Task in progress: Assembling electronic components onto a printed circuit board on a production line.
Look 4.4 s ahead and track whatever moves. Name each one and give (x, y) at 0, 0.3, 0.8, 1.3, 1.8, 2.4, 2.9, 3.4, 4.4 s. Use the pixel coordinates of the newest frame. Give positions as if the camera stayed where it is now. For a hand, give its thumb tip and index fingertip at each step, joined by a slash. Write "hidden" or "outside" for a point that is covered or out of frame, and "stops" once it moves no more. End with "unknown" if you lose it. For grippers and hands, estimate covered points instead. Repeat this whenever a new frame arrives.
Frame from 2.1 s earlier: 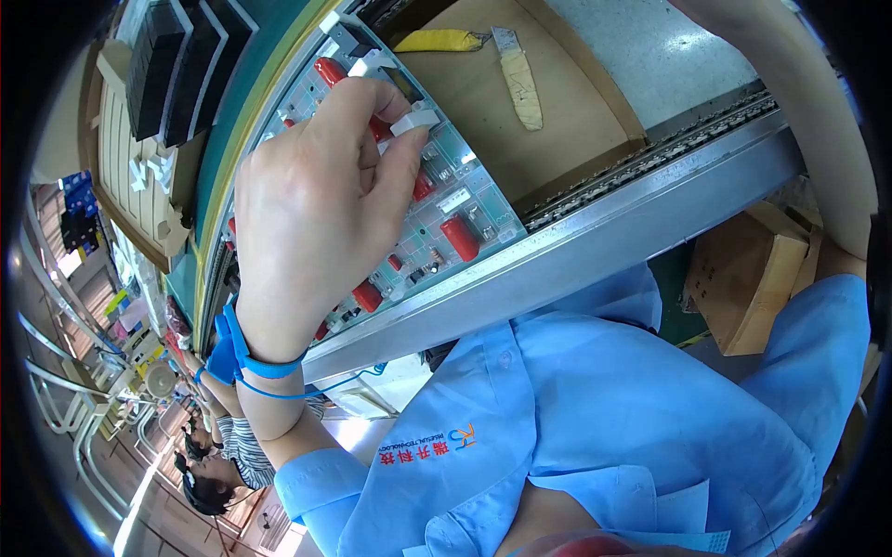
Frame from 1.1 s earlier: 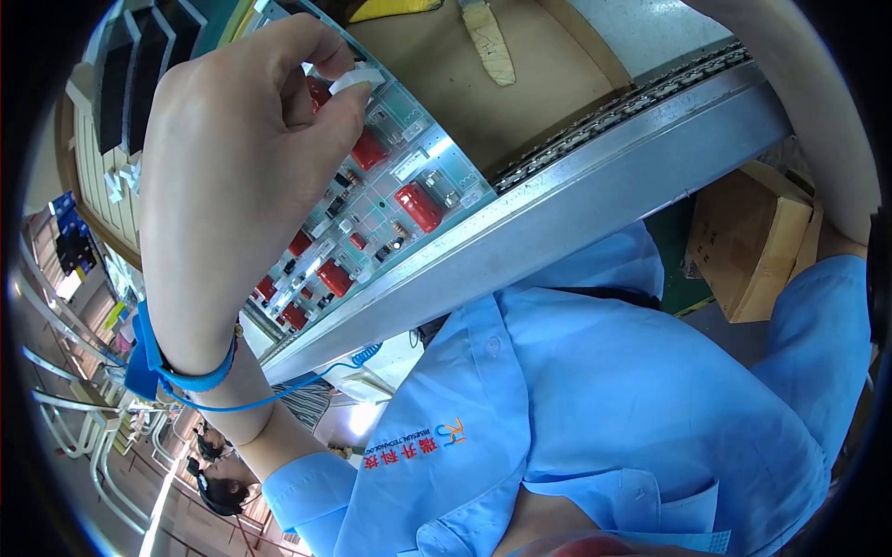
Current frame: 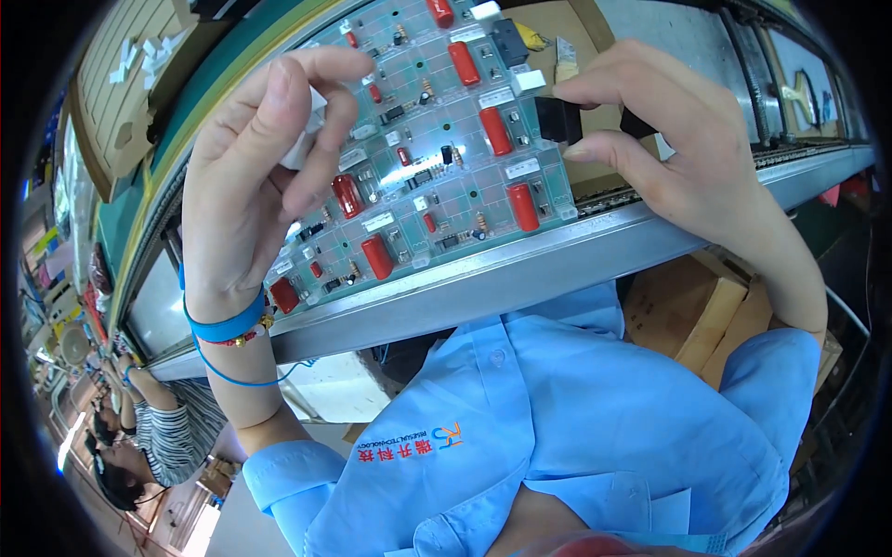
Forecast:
white ceramic resistor: (309, 111) (295, 94) (342, 99) (532, 154) (533, 148) (524, 155) (537, 140) (547, 165) (547, 165)
white ceramic resistor: (293, 150) (270, 156) (257, 151) (438, 170) (459, 178) hidden hidden (388, 147) (280, 150)
black box relay: (557, 120) (557, 115) (534, 121) stops
black box relay: (638, 123) (638, 113) (629, 110) (667, 88) (667, 96) (636, 115) (637, 123) (589, 188) (556, 189)
left hand: (274, 66)/(363, 68) (251, 80)/(334, 43) (303, 131)/(324, 75) (518, 174)/(505, 142) (517, 163)/(506, 126) (508, 171)/(510, 143) (518, 159)/(519, 128) (398, 154)/(396, 94) (290, 131)/(300, 71)
right hand: (588, 148)/(567, 94) (593, 140)/(574, 87) (585, 138)/(555, 96) (663, 115)/(616, 34) (661, 88)/(636, 74) (632, 101)/(612, 64) (642, 127)/(623, 69) (611, 191)/(592, 163) (598, 194)/(586, 180)

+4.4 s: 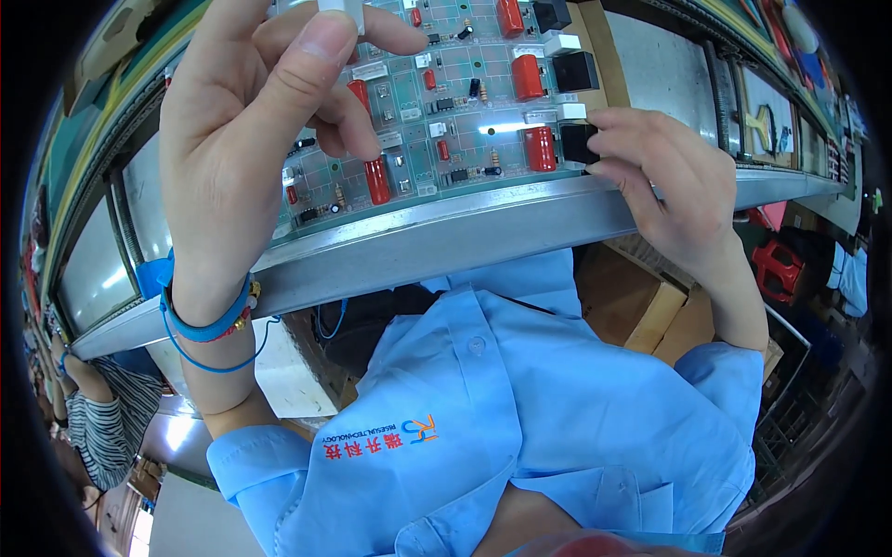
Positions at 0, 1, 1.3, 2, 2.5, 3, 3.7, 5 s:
white ceramic resistor: (341, 14) (396, 124) (404, 128) (417, 143) stops
black box relay: (578, 142) (556, 71) stops
left hand: outside (374, 140)/(367, 122) (374, 143)/(366, 128) (369, 133)/(343, 80) unknown
right hand: (603, 161)/(602, 141) (618, 73)/(610, 25) (622, 86)/(618, 40) (630, 93)/(618, 50) outside unknown

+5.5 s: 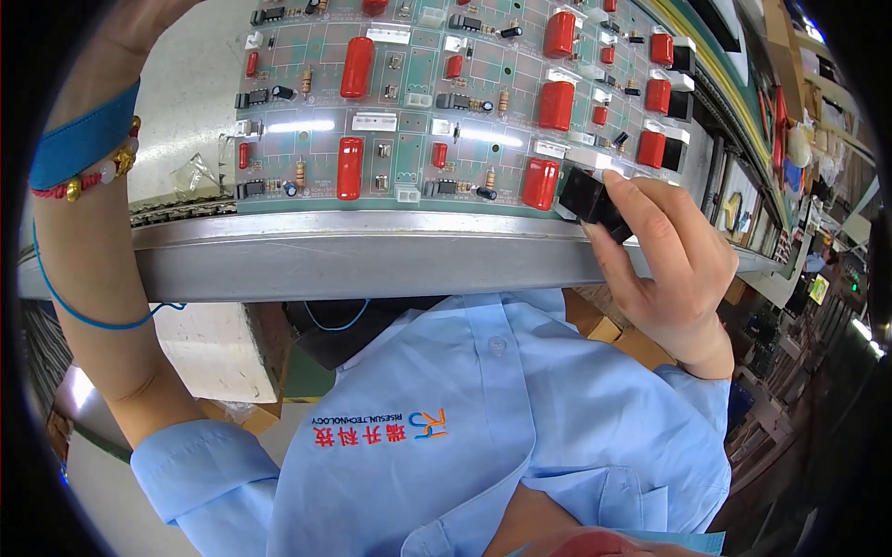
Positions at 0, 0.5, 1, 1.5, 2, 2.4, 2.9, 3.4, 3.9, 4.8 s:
white ceramic resistor: hidden hidden hidden hidden outside (606, 64) (565, 79) (560, 87) (593, 99) (597, 115)
black box relay: (581, 194) (589, 258) (599, 244) stops
black box relay: (612, 216) (613, 259) (615, 244) (603, 247) (729, 200) (710, 117) (718, 118) (725, 158) (704, 155) (643, 152)
black box relay: hidden hidden hidden hidden hidden (707, 150) (713, 144) (734, 170) (723, 178) (695, 198)
right hand: (605, 236)/(619, 186) (613, 256)/(633, 219) (641, 241)/(649, 213) (601, 271)/(614, 222) (743, 236)/(684, 174) (747, 133)/(664, 56) (732, 117)/(696, 93) (756, 116)/(697, 96) (700, 177)/(680, 161) (645, 174)/(665, 143)

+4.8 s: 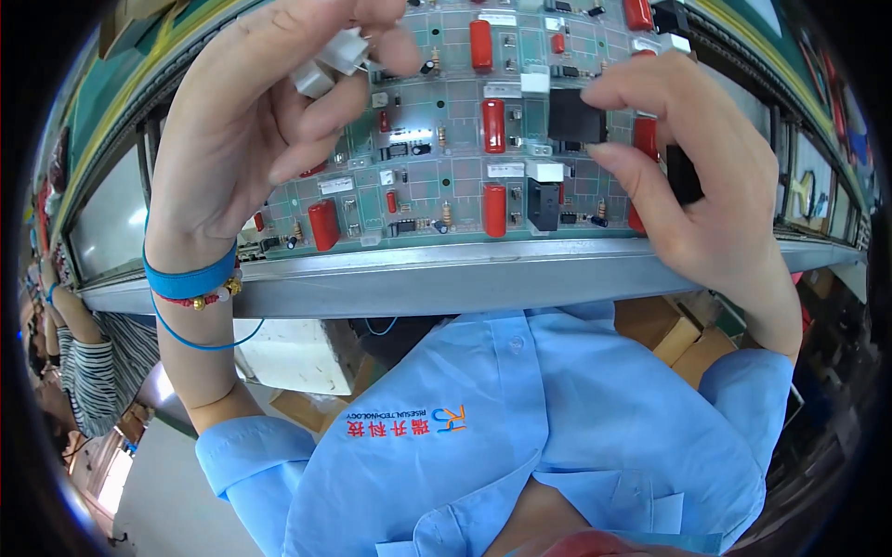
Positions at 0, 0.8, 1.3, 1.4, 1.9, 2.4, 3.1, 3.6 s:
white ceramic resistor: (343, 50) (277, 75) (362, 11) outside outside outside (507, 7) (369, 45)
black box relay: (577, 116) (547, 128) stops
black box relay: (683, 174) (696, 151) (702, 137) (698, 56) (715, 101) (741, 100) (757, 100) (686, 102)
left hand: outside/(369, 4) (265, 30)/(329, 18) (306, 0)/outside outside outside outside (489, 9)/outside (483, 16)/outside
right hand: (624, 148)/(600, 102) (611, 153)/(559, 119) (626, 121)/(596, 54) (666, 95)/(631, 25) (720, 107)/(677, 33) (733, 122)/(706, 52) (724, 28)/outside (786, 256)/(784, 244)

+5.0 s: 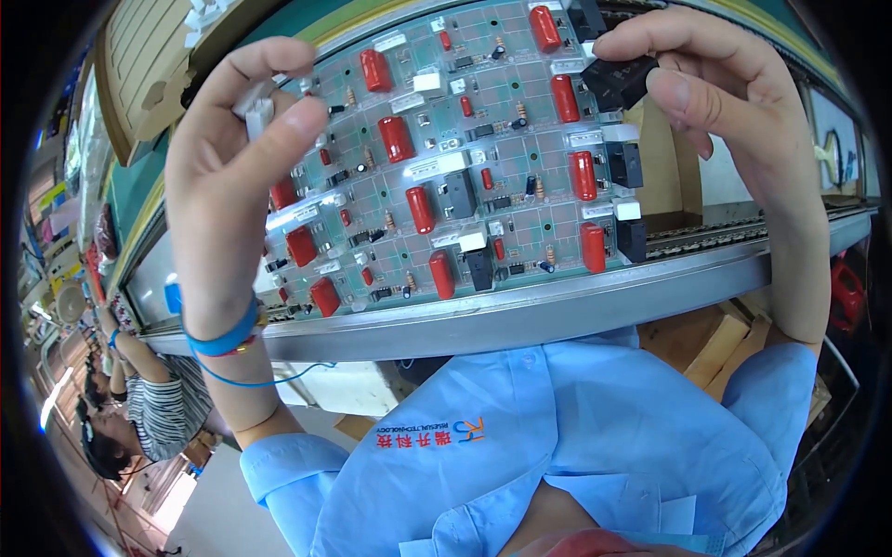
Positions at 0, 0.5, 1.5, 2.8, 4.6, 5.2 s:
white ceramic resistor: (258, 111) (253, 137) (266, 146) (280, 136) (429, 7) hidden
black box relay: (620, 82) (508, 77) (449, 112) stops
left hand: (316, 107)/(321, 46) (197, 135)/(258, 101) (199, 222)/(248, 169) (222, 216)/(275, 178) (412, 19)/outside outside
right hand: (656, 93)/(616, 54) (529, 61)/(523, 61) (515, 129)/(486, 67) (526, 111)/(472, 52) unknown

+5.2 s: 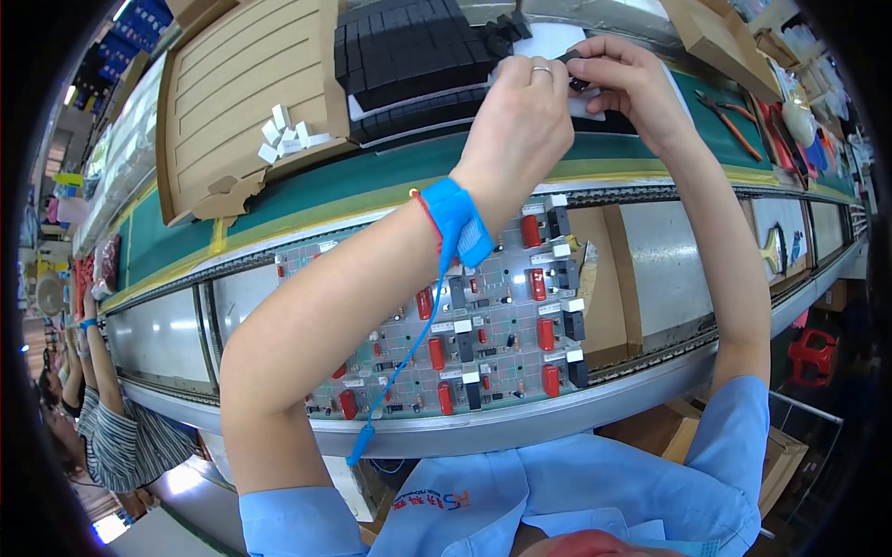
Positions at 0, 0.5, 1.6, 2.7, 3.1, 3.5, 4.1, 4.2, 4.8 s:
green circuit board panel: (432, 323) (432, 323) (432, 323) (432, 323) (432, 323) (432, 323) (427, 320) (428, 321) (526, 308)
white ceramic resistor: hidden hidden (113, 310) (326, 229) (348, 226) stops
black box relay: (573, 70) hidden (478, 226) (470, 233) (470, 233) (470, 233) (470, 233) (470, 233) hidden
black box relay: hidden hidden (514, 226) (522, 212) (560, 204) (569, 211) (513, 226) (506, 232) (528, 220)
left hand: (528, 109)/(526, 96) (601, 103)/(595, 94) (135, 335)/(159, 288) (308, 250)/(309, 237) (336, 233)/(330, 227) (337, 248)/(333, 227) (296, 275)/(281, 299) (308, 280)/(286, 306) (284, 106)/(258, 99)
right hand: (576, 61)/(568, 59) (635, 66)/(619, 61) (490, 253)/(485, 217) (521, 242)/(502, 195) (563, 230)/(542, 191) (571, 220)/(555, 188) (523, 249)/(500, 216) (518, 257)/(497, 222) (558, 236)/(532, 199)

